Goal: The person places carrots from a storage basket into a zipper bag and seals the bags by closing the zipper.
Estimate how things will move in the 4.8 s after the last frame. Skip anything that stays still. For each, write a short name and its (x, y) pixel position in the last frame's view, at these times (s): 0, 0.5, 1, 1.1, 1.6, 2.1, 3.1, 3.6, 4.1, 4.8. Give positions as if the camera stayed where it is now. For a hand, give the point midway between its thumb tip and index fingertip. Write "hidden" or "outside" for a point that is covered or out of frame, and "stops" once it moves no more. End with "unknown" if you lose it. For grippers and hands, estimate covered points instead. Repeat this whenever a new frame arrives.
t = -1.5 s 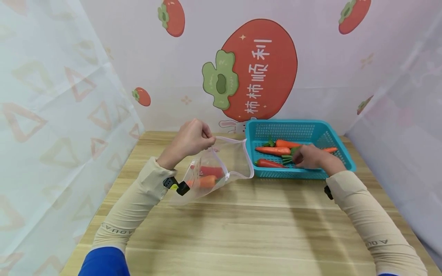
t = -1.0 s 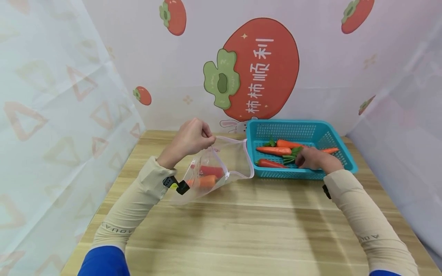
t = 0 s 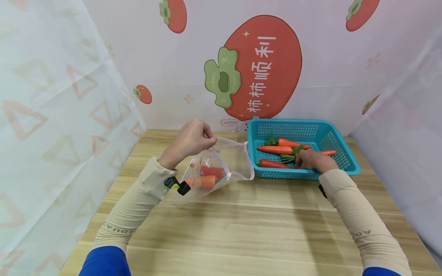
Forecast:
long red chili pepper: (278, 165) (281, 164) (281, 159) (281, 158) (286, 157) (291, 156) (289, 155) (284, 154) (276, 153) (263, 154)
right hand: (299, 169) (299, 165) (297, 156) (296, 155) (302, 154) (310, 153) (315, 154) (310, 153) (300, 151) (284, 151)

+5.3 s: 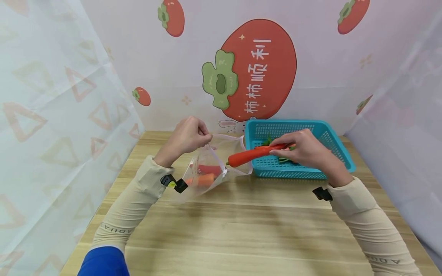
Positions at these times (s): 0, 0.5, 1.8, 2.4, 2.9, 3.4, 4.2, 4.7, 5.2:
long red chili pepper: (253, 154) (251, 154) (219, 175) stops
right hand: (272, 152) (268, 153) (256, 157) (277, 152) (296, 153) (308, 153) (321, 154) stops

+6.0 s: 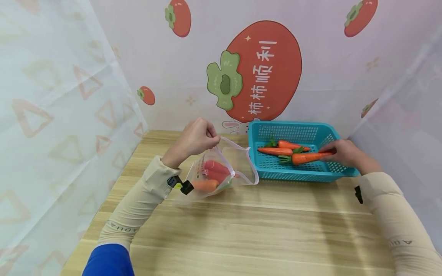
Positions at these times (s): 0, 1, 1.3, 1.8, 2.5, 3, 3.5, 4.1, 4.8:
orange carrot with green stalks: (308, 158) (304, 153) (302, 153) (301, 153) (296, 155) (284, 155) (272, 153) (261, 155) (259, 156)
left hand: (215, 142) (215, 141) (215, 141) (217, 141) (218, 142) (218, 143) (218, 142) (215, 139) (212, 133)
right hand: (322, 157) (319, 153) (318, 153) (317, 153) (314, 156) (299, 155) (285, 153) (272, 154) (268, 156)

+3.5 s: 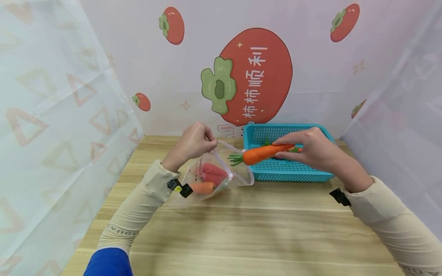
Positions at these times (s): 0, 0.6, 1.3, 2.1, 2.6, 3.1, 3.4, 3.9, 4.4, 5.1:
clear zipper bag: (213, 172) (213, 169) (214, 166) (213, 164) (207, 159) (212, 164) (213, 165) (214, 166) stops
long red chili pepper: (218, 179) (218, 179) (218, 173) (215, 173) (205, 168) (211, 173) (212, 175) (214, 176) stops
orange carrot with green stalks: (263, 153) (253, 156) (251, 158) (246, 170) (235, 166) (242, 172) (244, 172) (245, 175) (246, 175) (249, 176)
left hand: (213, 145) (210, 142) (207, 136) (207, 129) (201, 125) (207, 130) (209, 132) (211, 134) (211, 136) (214, 137)
right hand: (277, 154) (265, 155) (261, 157) (256, 161) (263, 161) (280, 153) (284, 152) (283, 150) (287, 150) (284, 152)

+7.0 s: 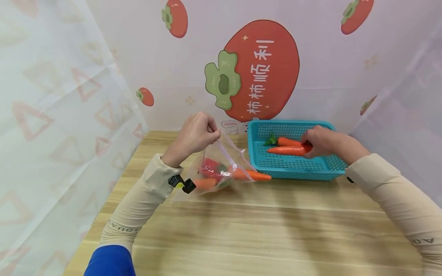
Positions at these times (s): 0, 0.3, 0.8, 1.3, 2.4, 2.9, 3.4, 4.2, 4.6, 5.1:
orange carrot with green leaves: (289, 151) (285, 156) (283, 158) (278, 162) (254, 157) (244, 154) (239, 160) (224, 169) (213, 173) (212, 172)
right hand: (305, 155) (303, 160) (301, 164) (296, 167) (272, 164) (259, 161) (249, 161) (240, 153) (261, 153) (292, 149)

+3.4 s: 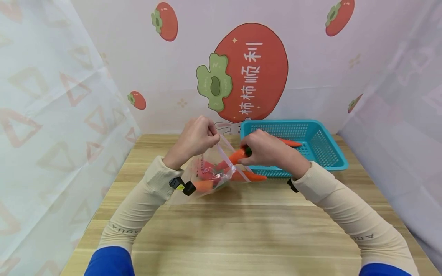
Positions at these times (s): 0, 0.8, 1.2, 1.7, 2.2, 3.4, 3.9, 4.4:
orange carrot with green leaves: (231, 159) (217, 168) (206, 173) stops
right hand: (241, 160) (233, 153) (253, 152) (283, 148) (291, 140) (295, 139) (299, 145) (298, 148)

